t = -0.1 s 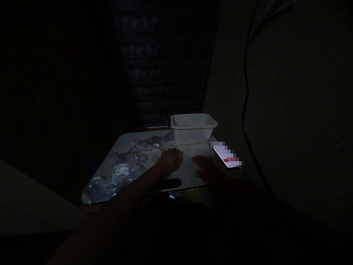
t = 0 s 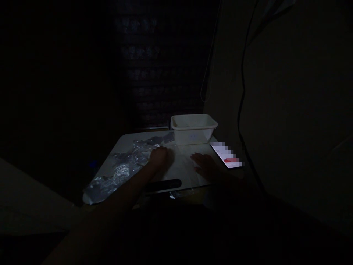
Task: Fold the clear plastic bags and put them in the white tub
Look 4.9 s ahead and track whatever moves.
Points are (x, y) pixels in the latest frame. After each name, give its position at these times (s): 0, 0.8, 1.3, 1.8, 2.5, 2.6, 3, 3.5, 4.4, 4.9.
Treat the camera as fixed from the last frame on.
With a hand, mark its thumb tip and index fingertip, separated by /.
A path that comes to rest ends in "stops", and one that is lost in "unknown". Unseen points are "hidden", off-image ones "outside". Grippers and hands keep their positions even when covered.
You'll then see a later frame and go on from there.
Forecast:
clear plastic bag: (181, 165) (171, 163) (171, 162) (174, 162) (182, 163) (183, 164) (184, 164) (183, 155) (179, 157) (180, 160)
left hand: (168, 156)/(167, 155) (158, 153)/(157, 149) (167, 150)/(164, 147) (170, 168)/(168, 158) (171, 198)/(177, 165) (167, 206)/(179, 171) (177, 182)/(179, 183) (173, 152)/(171, 153) (168, 164)/(167, 165) (168, 165)/(168, 166)
right hand: (196, 169)/(191, 159) (177, 173)/(172, 167) (174, 173)/(170, 168) (181, 160)/(178, 157) (186, 157)/(185, 150) (189, 156)/(188, 149) (192, 157)/(188, 152) (196, 165)/(192, 155) (193, 161)/(192, 161) (192, 158)/(192, 154)

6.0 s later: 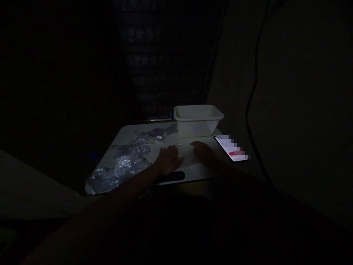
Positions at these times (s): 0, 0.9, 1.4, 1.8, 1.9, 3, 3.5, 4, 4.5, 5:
clear plastic bag: (184, 155) (182, 155) (185, 154) (181, 153) (182, 152) (179, 146) (180, 156) (180, 149) (183, 157) (178, 160)
left hand: (181, 160)/(177, 149) (179, 159)/(175, 150) (183, 164)/(183, 155) (185, 168)/(186, 170) (185, 165)/(184, 167) (169, 141)/(170, 146) (172, 156)/(172, 156) (170, 155)/(172, 151) (170, 151)/(174, 150) (176, 162)/(176, 152)
right hand: (194, 149)/(190, 145) (187, 151)/(185, 144) (199, 146)/(197, 141) (198, 144)/(197, 139) (200, 143)/(198, 138) (196, 141)/(185, 147) (193, 155)/(188, 158) (192, 157)/(189, 156) (198, 150)/(192, 146) (176, 160)/(174, 151)

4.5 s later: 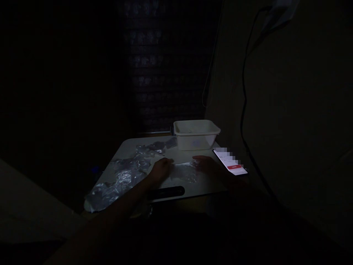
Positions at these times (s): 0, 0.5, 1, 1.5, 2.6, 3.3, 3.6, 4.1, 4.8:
clear plastic bag: (184, 171) (178, 174) (182, 174) (187, 172) (175, 158) (180, 160) (180, 159) (180, 166) (180, 174)
left hand: (170, 165)/(174, 164) (176, 176)/(176, 166) (177, 176)/(177, 166) (177, 176)/(177, 167) (177, 160)/(176, 161) (177, 162)/(175, 162) (175, 161)/(175, 159) (172, 166)/(176, 165) (182, 175)/(180, 165)
right hand: (198, 164)/(192, 160) (176, 175)/(175, 165) (186, 175)/(187, 165) unknown

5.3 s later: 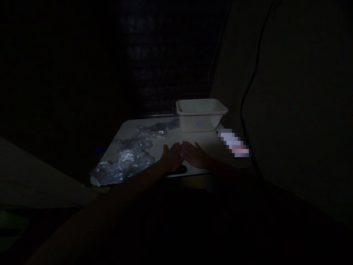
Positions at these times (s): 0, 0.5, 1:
left hand: (183, 155)/(182, 146) (184, 153)/(182, 146) (174, 144)/(174, 147)
right hand: (181, 155)/(180, 147) (182, 149)/(180, 144) (189, 143)/(188, 145)

